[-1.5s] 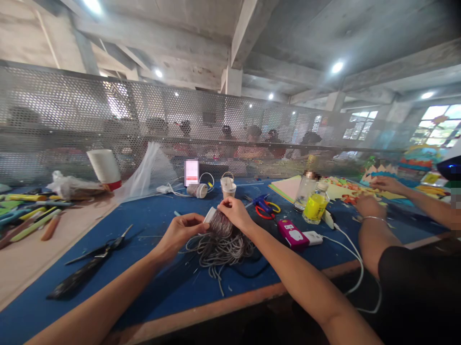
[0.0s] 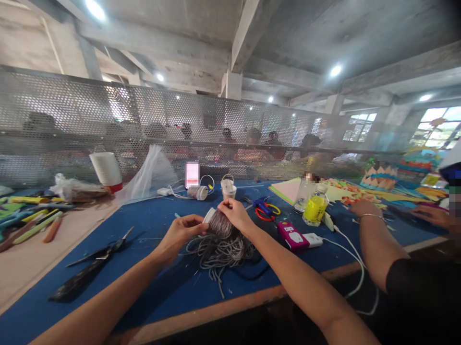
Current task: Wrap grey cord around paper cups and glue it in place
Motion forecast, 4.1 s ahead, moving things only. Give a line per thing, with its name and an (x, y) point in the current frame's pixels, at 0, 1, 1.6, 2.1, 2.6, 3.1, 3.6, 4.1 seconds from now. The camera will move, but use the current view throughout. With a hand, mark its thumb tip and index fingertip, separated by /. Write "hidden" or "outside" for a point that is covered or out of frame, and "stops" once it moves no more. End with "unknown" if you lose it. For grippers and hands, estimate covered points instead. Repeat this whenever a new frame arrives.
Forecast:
cord-wrapped paper cup: (218, 222) (212, 214) (210, 213) (210, 213) (210, 213) (210, 214) stops
left hand: (208, 226)/(208, 226) (204, 221)/(206, 217) (203, 221)/(206, 216) (201, 219)/(205, 216) (204, 224)/(207, 217) (204, 223)/(205, 219) stops
right hand: (219, 206)/(219, 208) (213, 208)/(215, 201) (210, 213)/(214, 202) (210, 214)/(214, 201) (210, 212)/(215, 201) (210, 212)/(215, 202) (210, 212)/(215, 203) (216, 207)/(211, 201)

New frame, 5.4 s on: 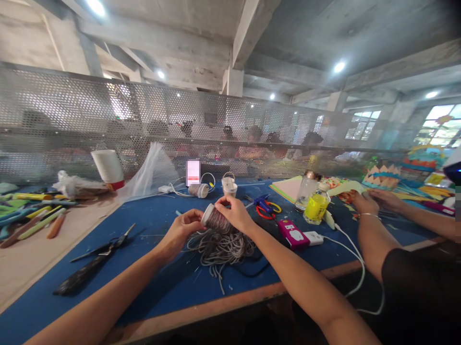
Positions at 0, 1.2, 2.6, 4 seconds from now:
cord-wrapped paper cup: (216, 219) (216, 220) (216, 220) (202, 205)
left hand: (206, 225)/(207, 220) (206, 226)/(205, 224) (207, 224)/(206, 222) (199, 216)/(197, 212)
right hand: (218, 205)/(217, 205) (218, 205)/(218, 206) (218, 205)/(215, 203) (260, 204)/(267, 197)

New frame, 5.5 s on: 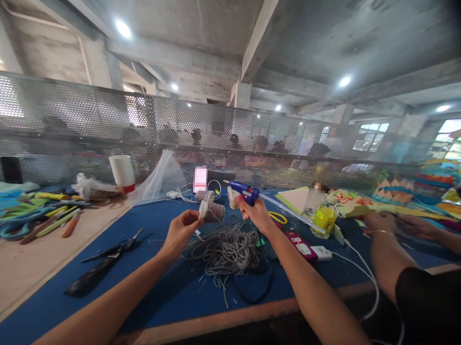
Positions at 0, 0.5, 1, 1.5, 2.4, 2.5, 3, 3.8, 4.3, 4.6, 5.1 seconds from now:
blue hot glue gun: (243, 192) (224, 210) (225, 211) (224, 212) (225, 209) (225, 209) (227, 208) (227, 209) (226, 210) (226, 210) (242, 195)
right hand: (240, 199)/(237, 201) (222, 220)/(223, 216) (221, 221)/(223, 216) (221, 222)/(223, 215) (221, 220)/(224, 215) (222, 220)/(223, 214) (222, 219)/(224, 214) (223, 218)/(225, 213) (222, 221)/(224, 214) (222, 220)/(224, 215) (236, 202)/(236, 205)

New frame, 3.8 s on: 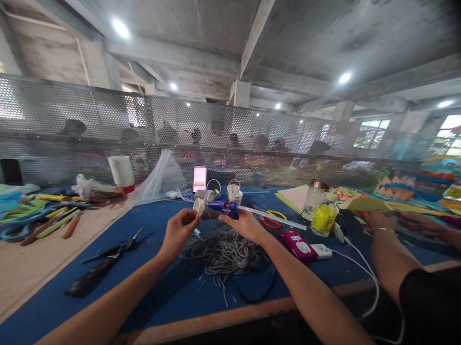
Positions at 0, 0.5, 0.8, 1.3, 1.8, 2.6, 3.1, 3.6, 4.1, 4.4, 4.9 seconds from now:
cord-wrapped paper cup: (205, 209) (204, 209) (204, 209) (208, 211) (205, 210) (210, 213) (211, 211) (211, 212) (213, 215) (213, 215) (217, 219)
blue hot glue gun: (226, 208) (225, 210) (225, 209) (241, 194) (263, 197) (262, 207) stops
left hand: (203, 218)/(199, 217) (202, 218)/(199, 216) (202, 217)/(198, 216) (202, 218)/(199, 216) (199, 216)/(196, 214) (202, 219)/(199, 217) (204, 219)/(202, 218) (206, 221)/(203, 219) (208, 223)/(206, 221) (209, 223)/(205, 221) (211, 227)/(207, 225)
right hand: (222, 218)/(224, 212) (221, 220)/(223, 213) (221, 219)/(223, 215) (235, 201)/(235, 204) (264, 206)/(269, 201) (252, 202)/(252, 198) (213, 226)/(219, 218) (223, 220)/(223, 218) (221, 222)/(221, 220) (220, 220)/(222, 218) (223, 214)/(223, 214)

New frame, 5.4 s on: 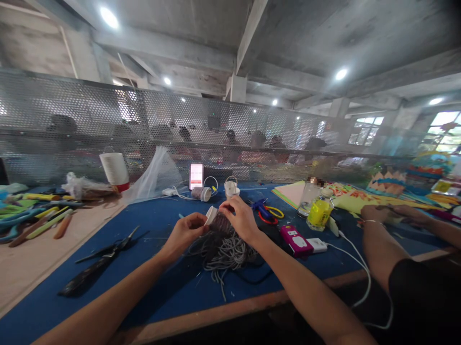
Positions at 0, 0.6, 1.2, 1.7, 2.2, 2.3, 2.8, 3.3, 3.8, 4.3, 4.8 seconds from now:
right hand: (222, 210)/(221, 209) (223, 209)/(223, 209) (223, 209)/(222, 209) (223, 209)/(223, 210) (223, 209)/(223, 210) (223, 209)/(223, 210) (223, 210)/(223, 211) (224, 210)/(222, 212) (224, 210)/(222, 212) (224, 206)/(220, 208) (213, 224)/(217, 203)

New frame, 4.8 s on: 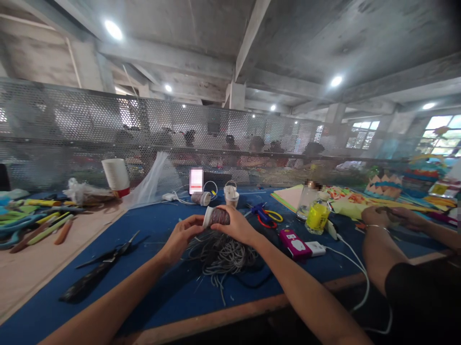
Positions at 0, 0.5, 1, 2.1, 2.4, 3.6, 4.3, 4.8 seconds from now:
cord-wrapped paper cup: (216, 218) (214, 221) (212, 227) (212, 218) (211, 218) (209, 217) (206, 215) (204, 216)
blue hot glue gun: (259, 210) (259, 210) (259, 210) (259, 210) (259, 210) (259, 210) (251, 191) (222, 214)
left hand: (205, 228)/(210, 221) (203, 221)/(205, 223) (203, 222)/(205, 222) (199, 218)/(201, 219) (204, 219)/(204, 220) (198, 220)/(199, 219) stops
right hand: (213, 228)/(217, 207) (213, 232)/(213, 207) (219, 218)/(216, 216) (217, 226)/(216, 209) (219, 219)/(218, 215) (264, 212)/(265, 210) (247, 199)/(247, 197) (221, 225)/(220, 222)

